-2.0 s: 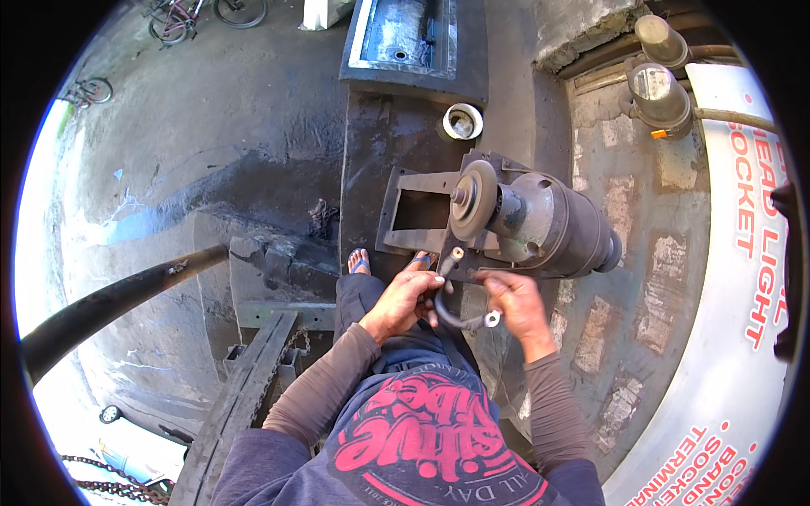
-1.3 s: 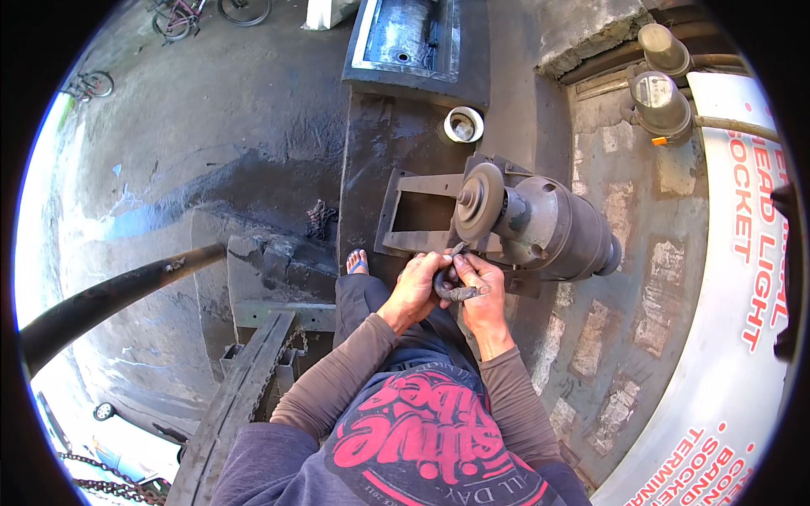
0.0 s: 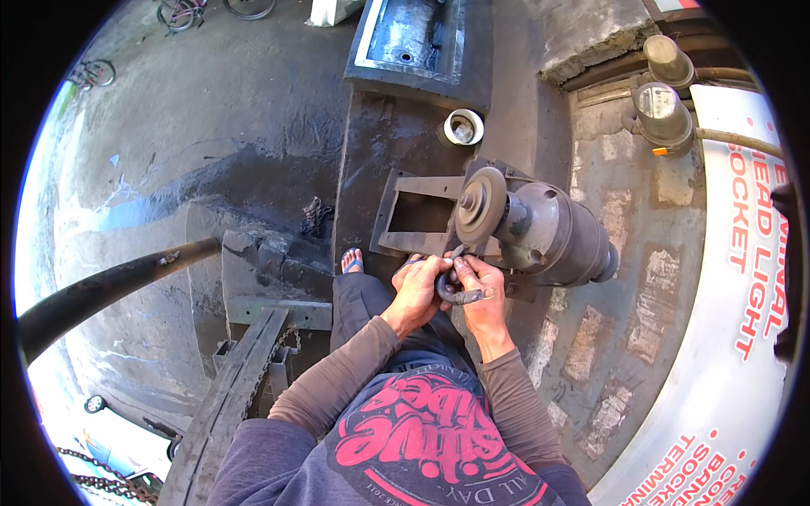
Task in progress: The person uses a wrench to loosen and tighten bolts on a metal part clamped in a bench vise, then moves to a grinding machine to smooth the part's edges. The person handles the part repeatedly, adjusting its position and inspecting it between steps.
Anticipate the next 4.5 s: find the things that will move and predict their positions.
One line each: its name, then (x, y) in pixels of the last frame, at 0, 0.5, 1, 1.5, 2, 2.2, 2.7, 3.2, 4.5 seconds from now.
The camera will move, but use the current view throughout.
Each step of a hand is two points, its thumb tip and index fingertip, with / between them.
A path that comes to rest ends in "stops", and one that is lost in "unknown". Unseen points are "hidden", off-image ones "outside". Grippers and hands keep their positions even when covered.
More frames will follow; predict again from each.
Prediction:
short black cable with ring terminals: (443, 288) (446, 289) (444, 301) (442, 300) (443, 295) (446, 288) (445, 286) (440, 302) (420, 276)
left hand: (445, 259)/(452, 266) (445, 261)/(454, 269) (447, 269)/(454, 273) (444, 270)/(452, 269) (444, 267)/(451, 271) (446, 259)/(452, 269) (445, 258)/(452, 267) (439, 272)/(449, 272) (434, 282)/(431, 281)
right hand: (458, 261)/(447, 265) (459, 263)/(450, 270) (459, 270)/(448, 266) (455, 272)/(445, 272) (456, 266)/(445, 267) (457, 260)/(447, 263) (459, 259)/(449, 262) (453, 271)/(442, 271) (447, 279)/(437, 273)

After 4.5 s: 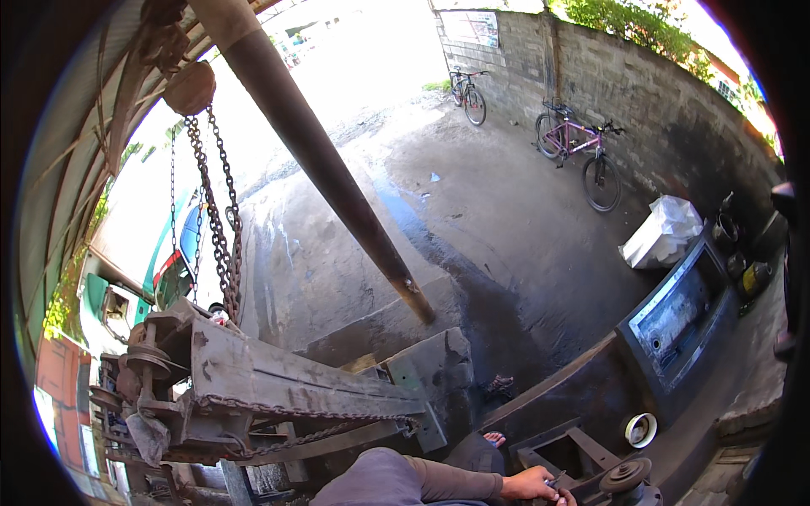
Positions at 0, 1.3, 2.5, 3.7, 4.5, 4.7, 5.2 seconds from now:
short black cable with ring terminals: (552, 486) (564, 487) (575, 483) (577, 477) (577, 485) (576, 475) (573, 484)
small metal nut: hidden (576, 499) (579, 497) (588, 492) (577, 498) (593, 494) (596, 494)
left hand: (556, 495)/(551, 494) (574, 496)/(572, 498) (581, 494)/(576, 496) (584, 489)/(579, 492) (581, 494)/(577, 493) (585, 484)/(579, 488) (587, 487)/(583, 493)
right hand: (563, 500)/(560, 493) (578, 502)/(576, 500) (577, 500)/(577, 499) (589, 497)/(589, 494) (578, 501)/(578, 499) (593, 497)/(593, 495) (596, 497)/(597, 493)

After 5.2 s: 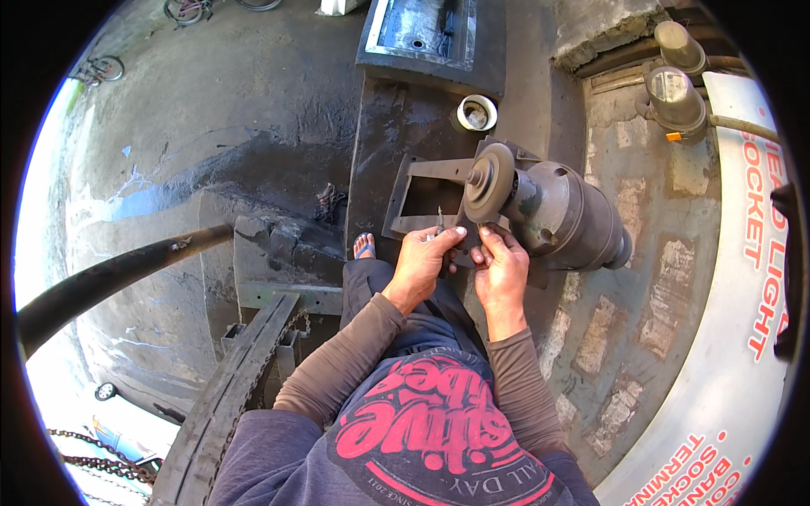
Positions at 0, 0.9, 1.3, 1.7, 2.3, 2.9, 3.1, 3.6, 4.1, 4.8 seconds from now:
short black cable with ring terminals: (442, 243) (445, 239) (452, 249) (448, 241) (452, 257) (443, 232) (445, 235) (448, 233) (435, 254) (430, 266)
small metal nut: (481, 226) (469, 228) (474, 224) (469, 236) (475, 225) (476, 230) (480, 225) (468, 237) (480, 225) (483, 273)
left hand: (461, 231)/(465, 238) (463, 227)/(471, 232) (468, 224)/(475, 233) (464, 231)/(468, 240) (466, 227)/(473, 234) (462, 230)/(462, 239) (461, 226)/(466, 233) (463, 235)/(463, 243) (448, 231)/(451, 233) (444, 252)/(458, 246)
right hand: (484, 229)/(482, 223) (475, 231)/(471, 230) (479, 227)/(475, 224) (474, 242)/(471, 236) (481, 227)/(480, 222) (479, 232)/(477, 229) (486, 225)/(483, 219) (471, 244)/(470, 238) (485, 225)/(482, 219) (469, 274)/(465, 258)

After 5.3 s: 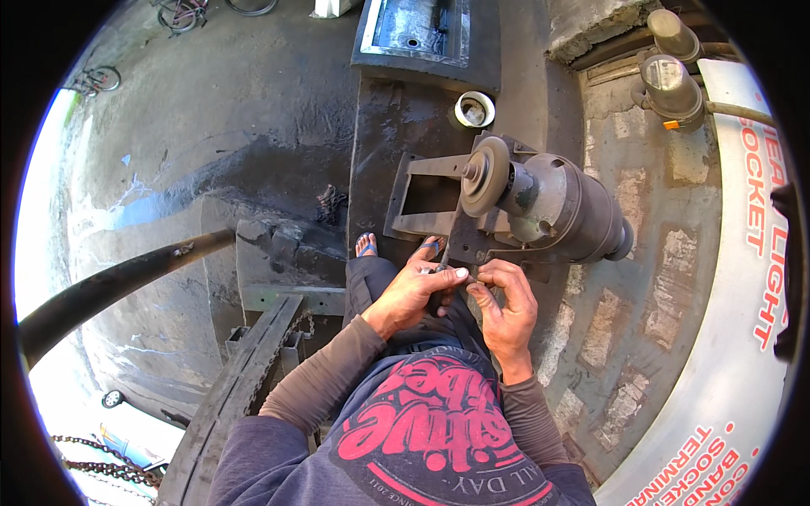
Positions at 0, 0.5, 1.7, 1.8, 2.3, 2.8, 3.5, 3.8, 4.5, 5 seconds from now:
short black cable with ring terminals: (435, 296) (441, 285) (448, 265) (449, 265) (451, 262) (448, 261) (444, 257) (449, 252) (442, 249) (451, 253)
small metal nut: (471, 278) (475, 265) (472, 228) (472, 227) (474, 222) (472, 224) (474, 236) (476, 228) stops
left hand: (460, 271)/(462, 286) (466, 257)/(470, 266) (464, 228)/(471, 233) (464, 228)/(471, 233) (463, 224)/(470, 229) (463, 225)/(469, 230) (465, 234)/(471, 241) (465, 225)/(470, 231) (459, 223)/(465, 228) (462, 220)/(470, 225)
right hand: (473, 284)/(483, 274) (473, 275)/(481, 260) (480, 230)/(484, 228) (480, 230)/(483, 228) (482, 224)/(484, 224) (477, 225)/(481, 224) (476, 246)/(481, 234) (477, 237)/(481, 228) (473, 235)/(477, 229) (478, 228)/(480, 224)

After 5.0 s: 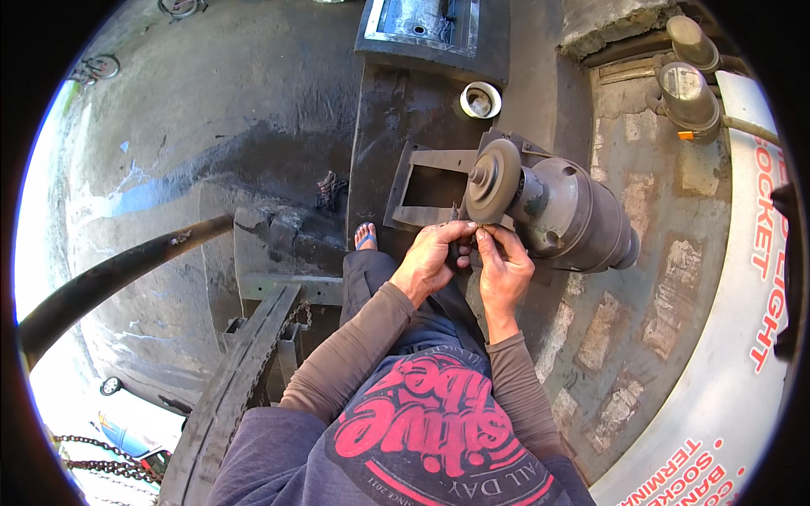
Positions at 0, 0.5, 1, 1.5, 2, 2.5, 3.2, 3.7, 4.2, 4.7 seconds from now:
left hand: (465, 222)/(473, 228) (464, 226)/(471, 231) (466, 224)/(472, 226) (465, 222)/(473, 225) (467, 226)/(474, 231) (466, 223)/(473, 227) (465, 221)/(473, 223) (464, 220)/(472, 225) (462, 234)/(468, 243) (461, 232)/(469, 236)
right hand: (482, 233)/(484, 228) (479, 235)/(482, 228) (481, 232)/(484, 227) (481, 231)/(483, 223) (482, 236)/(484, 231) (482, 231)/(483, 225) (482, 228)/(481, 222) (478, 229)/(479, 223) (473, 250)/(478, 240) (476, 240)/(481, 231)

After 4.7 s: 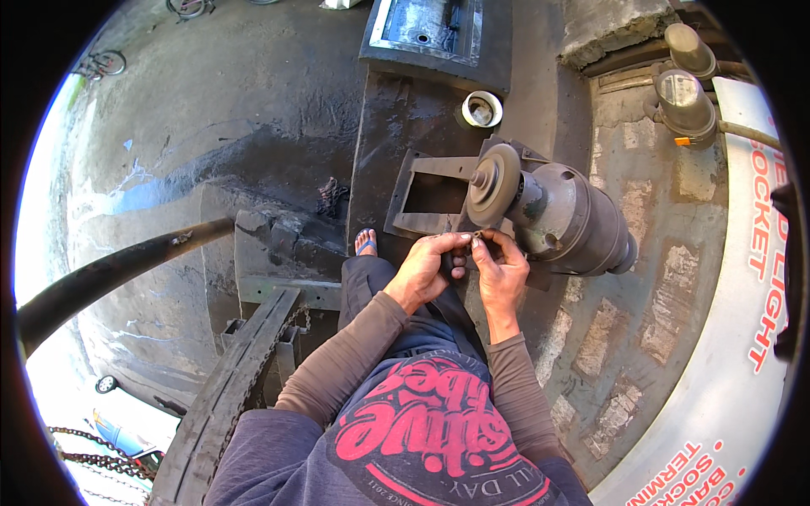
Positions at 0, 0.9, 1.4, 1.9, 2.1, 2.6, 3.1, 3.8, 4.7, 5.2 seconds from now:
short black cable with ring terminals: (447, 266) (452, 264) (446, 267) (449, 264) (447, 264) (449, 259) (446, 260) (446, 266) (421, 288) (451, 337)
small metal nut: (477, 235) (478, 228) (478, 239) (479, 230) (478, 239) (475, 226) (476, 232) (477, 242) (440, 282) (473, 333)
left hand: (462, 234)/(469, 239) (463, 229)/(471, 235) (466, 233)/(470, 242) (467, 229)/(472, 236) (469, 231)/(472, 242) (462, 226)/(469, 231) (464, 227)/(468, 236) (468, 233)/(471, 245) (430, 277)/(463, 263) (464, 333)/(499, 313)
right hand: (476, 243)/(481, 234) (481, 231)/(484, 228) (475, 246)/(482, 236) (478, 238)/(488, 231) (477, 245)/(485, 237) (475, 231)/(484, 226) (473, 238)/(482, 231) (473, 246)/(480, 239) (526, 271)/(516, 273) (528, 325)/(530, 318)

